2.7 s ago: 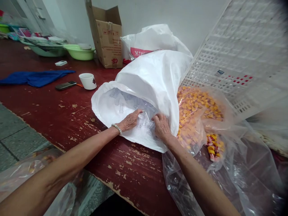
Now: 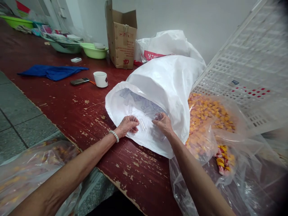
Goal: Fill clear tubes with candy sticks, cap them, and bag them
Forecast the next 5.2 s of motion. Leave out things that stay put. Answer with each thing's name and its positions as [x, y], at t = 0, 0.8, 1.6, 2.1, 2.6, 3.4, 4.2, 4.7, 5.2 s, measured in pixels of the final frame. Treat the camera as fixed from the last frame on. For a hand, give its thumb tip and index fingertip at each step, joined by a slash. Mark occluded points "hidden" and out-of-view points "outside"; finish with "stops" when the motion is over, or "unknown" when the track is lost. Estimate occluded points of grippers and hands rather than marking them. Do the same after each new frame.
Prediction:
bunch of clear tubes: [134, 122] [145, 119] [142, 139] [146, 135] [154, 125] [149, 126] [156, 144] [153, 153] [154, 160]
left hand: [141, 123]/[138, 122] [146, 123]/[150, 119] [143, 132]/[146, 130] [146, 137]/[146, 126] [154, 126]/[151, 118] [156, 134]/[154, 123] [163, 155]/[162, 140] [159, 167]/[159, 151] [157, 172]/[161, 156]

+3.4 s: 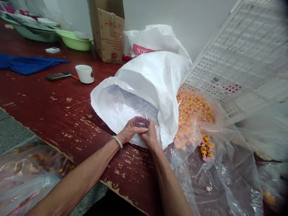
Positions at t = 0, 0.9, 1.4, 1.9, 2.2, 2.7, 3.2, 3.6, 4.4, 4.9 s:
bunch of clear tubes: [141, 123] [148, 140] [145, 150] [146, 156] [146, 155] stops
yellow-capped candy stick: hidden hidden hidden hidden [167, 152] [158, 155] [157, 151] [157, 152] [157, 149] [156, 151]
yellow-capped candy stick: hidden hidden hidden hidden hidden hidden hidden [170, 164] [154, 154] [153, 155]
left hand: [147, 130]/[145, 120] [155, 151]/[153, 136] [151, 162]/[151, 146] [149, 167]/[152, 152] stops

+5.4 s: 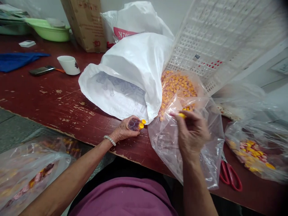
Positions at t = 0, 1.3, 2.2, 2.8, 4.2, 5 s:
yellow-capped candy stick: [181, 115] [139, 122] stops
right hand: [174, 116]/[180, 112] [181, 117]/[187, 116] [150, 126]/[145, 120] [186, 116]/[184, 113] [141, 119]/[140, 115] [176, 115]/[176, 113]

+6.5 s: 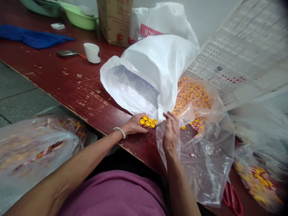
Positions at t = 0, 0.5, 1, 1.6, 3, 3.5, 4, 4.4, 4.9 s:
bunch of clear tubes: [147, 122] [145, 123] [137, 138] [107, 163] hidden hidden hidden hidden hidden
large clear bag of filled tubes: [38, 153] [38, 153] [38, 153] [38, 153] [35, 165] [45, 142] stops
left hand: [149, 130]/[148, 122] [148, 129]/[148, 121] [143, 140]/[146, 135] [112, 161]/[117, 151] [65, 126]/[73, 125] [123, 88]/[128, 89] [136, 85]/[139, 85] [135, 85]/[141, 87] [138, 90]/[141, 90]
right hand: [164, 122]/[160, 115] [150, 129]/[152, 117] [132, 146]/[144, 121] [101, 181]/[108, 142] [145, 115]/[143, 109] [149, 101]/[148, 99] [151, 98]/[151, 94] [145, 94]/[141, 91] [144, 95]/[144, 93]

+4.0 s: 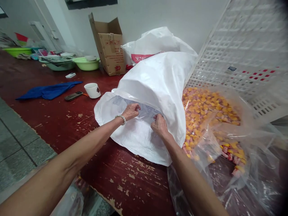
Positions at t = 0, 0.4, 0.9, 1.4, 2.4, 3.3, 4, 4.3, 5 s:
bunch of clear tubes: hidden hidden [146, 116] [139, 130] [128, 148] [150, 169] [150, 171] [154, 173] [158, 177]
left hand: [136, 112]/[139, 109] [135, 111]/[142, 110] [139, 116]/[142, 114] [143, 142]/[143, 122] [137, 157]/[133, 143] [157, 184]/[156, 157] [160, 184]/[157, 167] [159, 186]/[159, 169] [160, 189]/[163, 176]
right hand: [155, 123]/[154, 117] [147, 119]/[143, 116] [146, 121]/[146, 117] [135, 132]/[141, 122] [143, 148]/[148, 140] [160, 178]/[154, 159] [203, 179]/[197, 165] [211, 156]/[211, 154] [179, 192]/[174, 185]

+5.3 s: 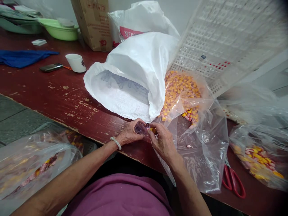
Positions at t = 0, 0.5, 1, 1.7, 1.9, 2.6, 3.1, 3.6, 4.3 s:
yellow-capped candy stick: hidden hidden hidden hidden hidden [195, 128] [143, 129] stops
right hand: [149, 131]/[148, 126] [157, 136]/[147, 128] [170, 119]/[170, 118] [184, 127]/[182, 123] [174, 127]/[177, 123] [189, 124]/[189, 125] [150, 127]/[149, 121] [176, 124]/[170, 118] unknown

